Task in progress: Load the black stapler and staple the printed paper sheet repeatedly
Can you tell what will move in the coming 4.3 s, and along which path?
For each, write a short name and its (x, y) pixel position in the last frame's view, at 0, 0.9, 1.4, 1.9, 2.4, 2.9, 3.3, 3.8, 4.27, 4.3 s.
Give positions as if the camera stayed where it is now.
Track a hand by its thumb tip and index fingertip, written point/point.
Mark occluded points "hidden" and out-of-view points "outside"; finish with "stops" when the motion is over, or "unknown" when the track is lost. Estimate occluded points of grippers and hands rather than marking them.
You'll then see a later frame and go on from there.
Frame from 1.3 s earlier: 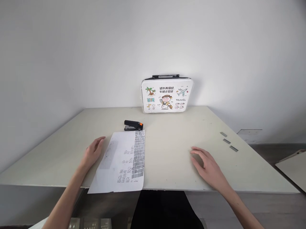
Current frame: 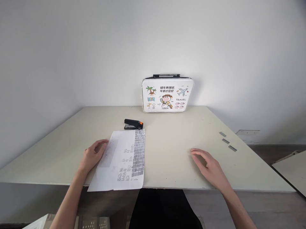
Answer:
black stapler with orange button: (133, 124) (133, 124) (136, 124) (147, 122) (185, 156) stops
left hand: (106, 145)/(108, 142) (107, 137)/(108, 136) (134, 123)/(135, 121) (143, 122)/(145, 120) (184, 154)/(185, 151) (177, 163)/(177, 151) (175, 162)/(174, 156) (167, 158)/(166, 157) (140, 126)/(140, 123) (138, 125)/(138, 121)
right hand: (194, 156)/(191, 155) (194, 156)/(190, 155) (194, 156)/(190, 156) (194, 156)/(190, 155) (201, 151)/(193, 150) (200, 150)/(193, 150) (199, 150)/(192, 151) (190, 159)/(189, 153) stops

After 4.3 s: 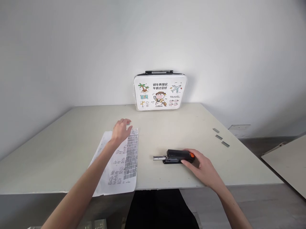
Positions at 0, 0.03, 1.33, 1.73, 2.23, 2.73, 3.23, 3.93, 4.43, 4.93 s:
silver staple strip: (127, 123) (127, 123) (147, 138) (156, 154) (158, 157) (160, 157) (160, 158) (162, 158) hidden hidden
left hand: (132, 126)/(132, 123) (130, 126)/(131, 121) (147, 138)/(149, 136) (156, 152)/(158, 152) (157, 156)/(160, 157) (159, 156)/(162, 159) (156, 154)/(157, 152) (161, 161)/(160, 158) (170, 160)/(166, 156) (159, 157)/(158, 152)

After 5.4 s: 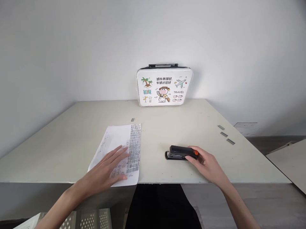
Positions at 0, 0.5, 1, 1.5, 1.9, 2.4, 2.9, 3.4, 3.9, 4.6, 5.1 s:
black stapler with orange button: (182, 153) (182, 155) (182, 155) (183, 155) (182, 156) (177, 155) stops
printed paper sheet: (118, 153) (129, 157) (136, 156) (144, 153) (150, 150) (151, 149) stops
left hand: (125, 177)/(130, 154) (142, 190)/(143, 160) (149, 183)/(158, 164) (158, 183)/(172, 170) (167, 179)/(178, 166) (164, 193)/(171, 167) (168, 189)/(174, 165) stops
right hand: (188, 155)/(186, 151) (188, 156)/(185, 152) (188, 156)/(186, 153) (188, 157)/(185, 153) (186, 141)/(181, 143) (168, 137)/(166, 143) (165, 139)/(163, 143) (164, 141)/(161, 144) (163, 143)/(161, 145) (164, 143)/(164, 150) (165, 143)/(163, 144)

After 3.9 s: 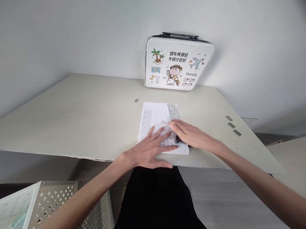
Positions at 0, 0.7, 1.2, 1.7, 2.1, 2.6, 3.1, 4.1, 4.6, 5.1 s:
black stapler with orange button: (182, 140) (181, 140) (182, 141) (192, 138) (182, 139) (196, 141) (205, 140) (194, 134) (158, 136) (160, 137)
printed paper sheet: (162, 127) (162, 127) (162, 127) (162, 127) (161, 127) (157, 129) (156, 128) (204, 123) stops
right hand: (172, 124)/(166, 127) (172, 124)/(170, 132) (172, 125)/(168, 127) (173, 130)/(167, 121) (176, 124)/(168, 120) (191, 142)/(189, 136) (203, 141)/(205, 136) (192, 136)/(192, 131) (156, 138)/(157, 132) (177, 131)/(169, 129)

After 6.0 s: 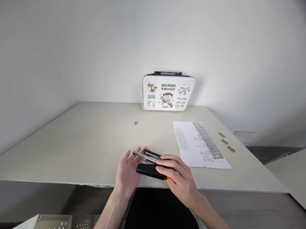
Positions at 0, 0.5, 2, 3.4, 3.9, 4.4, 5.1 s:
black stapler with orange button: (153, 166) (163, 163) (134, 126) stops
silver staple strip: (134, 161) (129, 165) hidden hidden hidden (233, 153) (233, 153)
left hand: (133, 152)/(140, 149) (130, 153)/(134, 151) (131, 147)/(133, 149) (133, 148)/(136, 152) stops
right hand: (167, 168)/(155, 170) (173, 167)/(167, 163) (135, 128)/(136, 124) (229, 151)/(228, 149) (222, 154)/(222, 152) (197, 162)/(207, 172) (197, 162)/(206, 173)

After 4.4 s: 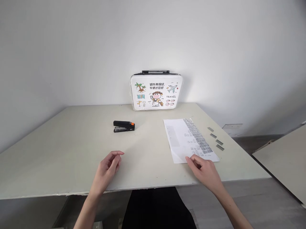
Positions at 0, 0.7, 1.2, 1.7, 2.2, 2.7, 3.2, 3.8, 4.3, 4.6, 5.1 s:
printed paper sheet: (188, 140) (188, 140) (188, 140) (188, 140) (188, 139) (168, 157) (126, 167) (116, 169) stops
left hand: (121, 154)/(123, 155) (121, 156)/(123, 156) (122, 156)/(124, 156) (122, 156)/(124, 156) (121, 157)/(124, 157) (125, 157)/(128, 157) (121, 168)/(123, 153) (100, 149)/(100, 143) (98, 149)/(100, 148) stops
right hand: (187, 159)/(196, 169) (187, 160)/(196, 170) (187, 159)/(196, 170) (196, 153)/(198, 159) (195, 155)/(196, 144) (178, 178)/(178, 159) (177, 161)/(173, 152) (182, 152)/(179, 151) (184, 152)/(180, 152) stops

